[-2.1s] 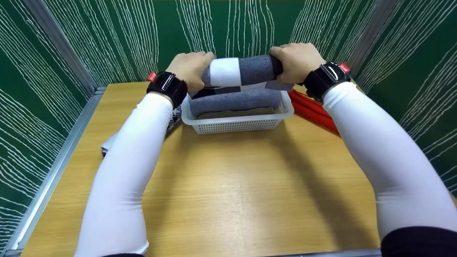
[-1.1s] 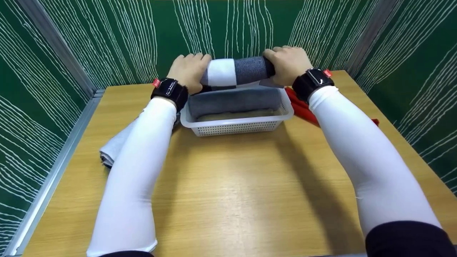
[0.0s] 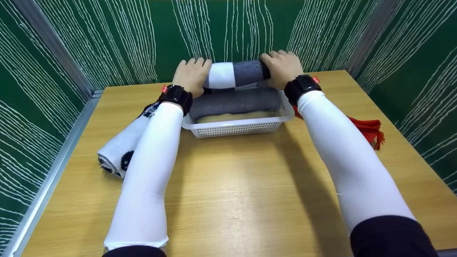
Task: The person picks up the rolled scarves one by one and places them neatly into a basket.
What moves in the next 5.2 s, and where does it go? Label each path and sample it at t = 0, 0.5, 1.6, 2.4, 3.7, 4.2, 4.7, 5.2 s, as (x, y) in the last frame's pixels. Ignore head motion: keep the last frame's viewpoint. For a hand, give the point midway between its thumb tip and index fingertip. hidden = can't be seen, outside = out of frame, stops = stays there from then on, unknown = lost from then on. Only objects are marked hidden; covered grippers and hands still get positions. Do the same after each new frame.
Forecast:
rolled grey, white and black block-check scarf: (236, 74) (235, 81) (235, 84) (234, 83) stops
left hand: (216, 74) (216, 82) (214, 84) (213, 83) (213, 92) (211, 90) (215, 85) (213, 86)
right hand: (271, 71) (272, 75) (274, 79) (272, 74) (266, 81) (268, 78) (273, 75) (274, 75)

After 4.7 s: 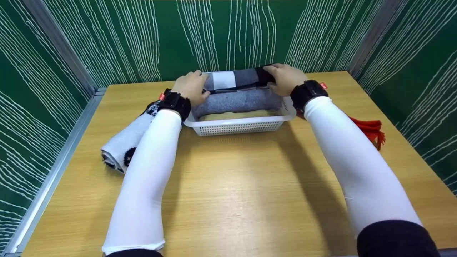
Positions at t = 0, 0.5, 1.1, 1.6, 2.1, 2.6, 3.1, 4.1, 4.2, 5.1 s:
left hand: (218, 84) (216, 85) (210, 88) (201, 92) (190, 95) (181, 102) (172, 110) (159, 124) (157, 127) (151, 137)
right hand: (275, 75) (277, 75) (271, 80) (266, 84) (259, 88) (250, 94) (243, 98) (230, 110) (229, 111) (217, 119)

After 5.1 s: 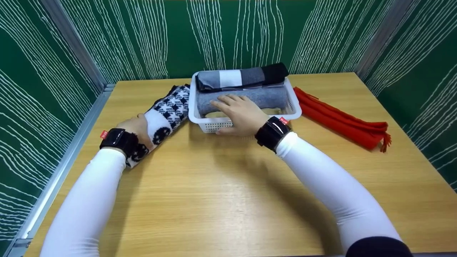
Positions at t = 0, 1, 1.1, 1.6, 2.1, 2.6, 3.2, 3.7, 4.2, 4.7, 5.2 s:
rolled black and white houndstooth scarf: (152, 124) (138, 129) (136, 130) (135, 133) (134, 137) (134, 141) (136, 146) (141, 148) stops
left hand: (157, 132) (133, 139) (132, 140) (131, 137) (130, 137) (132, 138) (138, 136) (145, 138) stops
right hand: (223, 116) (213, 121) (212, 121) (206, 126) (199, 129) (193, 132) (185, 138) (176, 145) (171, 149) (173, 151) (178, 153)

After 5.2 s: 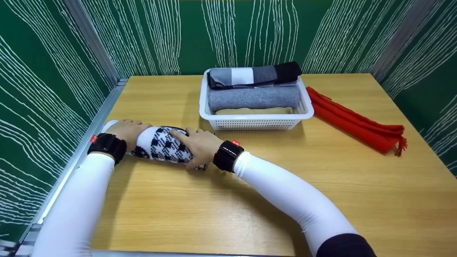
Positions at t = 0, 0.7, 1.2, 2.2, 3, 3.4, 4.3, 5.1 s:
rolled black and white houndstooth scarf: (153, 143) (152, 141) (151, 138) (149, 124) (159, 112) (167, 106) (187, 95) (201, 90)
left hand: (155, 132) (152, 133) (150, 131) (147, 116) (154, 105) (158, 99) (176, 92) (184, 88)
right hand: (187, 148) (189, 146) (189, 144) (189, 132) (198, 120) (209, 111) (230, 98) (243, 91)

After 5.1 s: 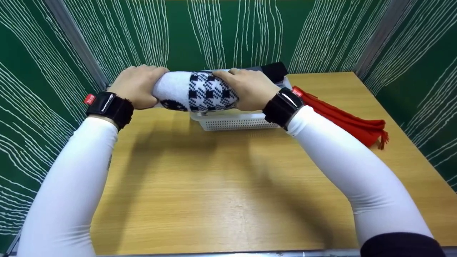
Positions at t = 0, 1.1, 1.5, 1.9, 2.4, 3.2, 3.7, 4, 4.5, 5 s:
rolled black and white houndstooth scarf: (190, 91) (211, 85) (217, 86) (225, 85) (233, 87) (243, 93) (246, 97) stops
left hand: (173, 89) (192, 84) (199, 84) (206, 83) (214, 85) (225, 91) (228, 95) (228, 95) (232, 97) (234, 91)
right hand: (230, 91) (255, 82) (259, 84) (264, 85) (277, 84) (286, 89) (287, 93) (287, 94) (285, 96) (275, 89)

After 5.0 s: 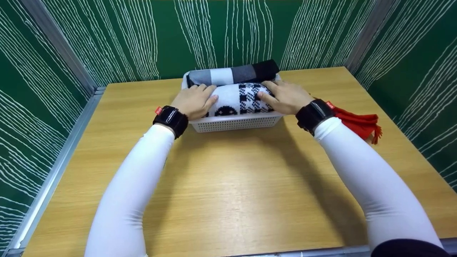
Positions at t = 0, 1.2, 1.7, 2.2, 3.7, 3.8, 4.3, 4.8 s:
left hand: (226, 91) (228, 96) (228, 96) (228, 94) (249, 94) (250, 94) (254, 97) (258, 99)
right hand: (268, 87) (267, 93) (266, 93) (266, 91) (304, 76) (306, 77) (316, 83) (326, 91)

